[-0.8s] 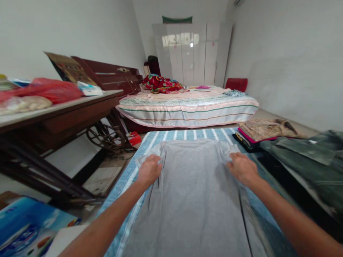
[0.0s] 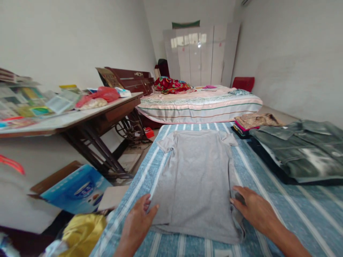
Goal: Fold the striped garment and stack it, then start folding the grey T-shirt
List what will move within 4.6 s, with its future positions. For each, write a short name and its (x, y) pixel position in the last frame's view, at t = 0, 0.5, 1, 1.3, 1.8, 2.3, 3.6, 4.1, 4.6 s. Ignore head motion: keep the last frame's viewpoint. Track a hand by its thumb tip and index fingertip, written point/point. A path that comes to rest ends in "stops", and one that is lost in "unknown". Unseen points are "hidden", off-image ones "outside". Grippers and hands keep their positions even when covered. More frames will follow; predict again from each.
grey T-shirt: (197, 170) (199, 169) (199, 168) (199, 170) (204, 173) (205, 174) (205, 172) (205, 172) (206, 175)
left hand: (154, 205)/(150, 197) (155, 208)/(151, 206) (156, 209)/(149, 217) (158, 208)/(155, 209) (157, 219)/(150, 230) (155, 224)/(149, 233) (156, 233)/(149, 223) (146, 235)/(142, 221) (169, 235)/(173, 223)
right hand: (235, 197)/(233, 189) (248, 235)/(237, 215) (254, 228)/(240, 206) (265, 219)/(256, 218) (290, 243)/(281, 244) (294, 245)/(286, 244) (299, 246)/(288, 240) (284, 254)/(274, 241) (219, 248)/(214, 238)

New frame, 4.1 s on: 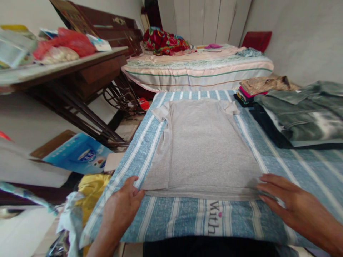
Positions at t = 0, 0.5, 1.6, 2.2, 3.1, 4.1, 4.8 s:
left hand: (142, 189)/(138, 179) (163, 188)/(167, 180) (183, 202)/(187, 205) (186, 205)/(189, 213) (185, 194)/(184, 202) (171, 194)/(174, 199) (151, 196)/(156, 191)
right hand: (263, 199)/(255, 190) (207, 196)/(204, 190) (209, 199)/(204, 198) (210, 201)/(207, 205) (209, 202)/(205, 202) (219, 201)/(210, 201) (220, 205)/(210, 203)

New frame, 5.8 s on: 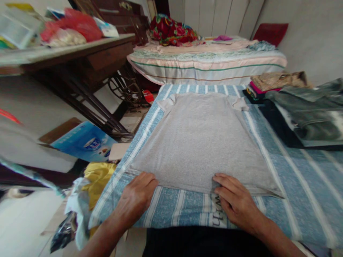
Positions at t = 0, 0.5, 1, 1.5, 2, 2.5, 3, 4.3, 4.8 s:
grey T-shirt: (200, 133) (202, 130) (201, 129) (199, 129) (197, 131) (200, 130) (199, 130) (197, 127) (194, 123)
left hand: (153, 185)/(158, 189) (179, 172)/(180, 169) (220, 186)/(223, 173) (220, 187)/(222, 172) (219, 185)/(222, 170) (219, 186)/(222, 169) (220, 185)/(222, 170) (247, 165)/(247, 154) (243, 100)/(237, 100)
right hand: (226, 196)/(215, 194) (237, 193)/(229, 186) (244, 187)/(237, 186) (249, 196)/(244, 191) (263, 180)/(271, 182) (272, 177)/(277, 186) (274, 182)/(280, 184) (242, 123)/(243, 127) (237, 113)/(235, 116)

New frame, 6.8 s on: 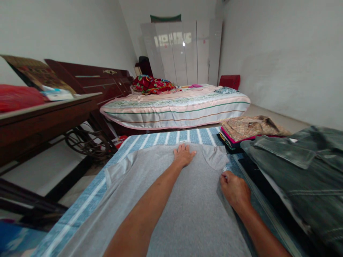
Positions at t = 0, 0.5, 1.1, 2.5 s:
grey T-shirt: (171, 200) (172, 199) (172, 200) (162, 232)
left hand: (195, 151)/(189, 147) (180, 147)/(178, 146) (192, 149)/(190, 144) (249, 240)/(239, 209)
right hand: (224, 177)/(223, 180) (223, 177)/(223, 180) (223, 177)/(223, 179) outside

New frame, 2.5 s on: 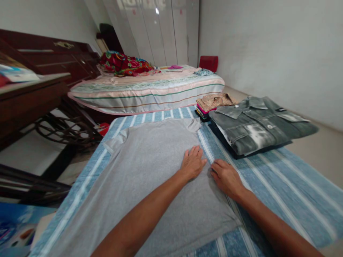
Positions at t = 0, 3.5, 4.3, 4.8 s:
grey T-shirt: (156, 167) (149, 173) (146, 172) (139, 178)
left hand: (206, 160)/(202, 151) (160, 125)/(157, 125) (158, 128)/(154, 127) (164, 170)/(168, 164)
right hand: (213, 171)/(211, 169) (178, 232)/(175, 236) (165, 256)/(168, 249) (191, 217)/(183, 209)

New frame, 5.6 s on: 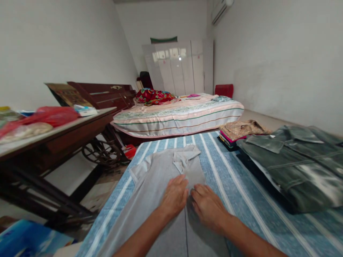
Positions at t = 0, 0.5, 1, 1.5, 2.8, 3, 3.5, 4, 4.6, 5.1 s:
grey T-shirt: (165, 200) (169, 184) (169, 183) (169, 183) (168, 183) (168, 183) (171, 184) (171, 184) (170, 184) (171, 181)
left hand: (186, 190)/(189, 182) (198, 156)/(197, 151) (189, 149)/(187, 147) (187, 146)/(187, 145) (196, 143)/(194, 140) (194, 141)/(193, 140) (186, 153)/(182, 153) (182, 148)/(181, 149) (194, 144)/(194, 145) unknown
right hand: (195, 200)/(190, 197) (187, 181)/(190, 171) stops

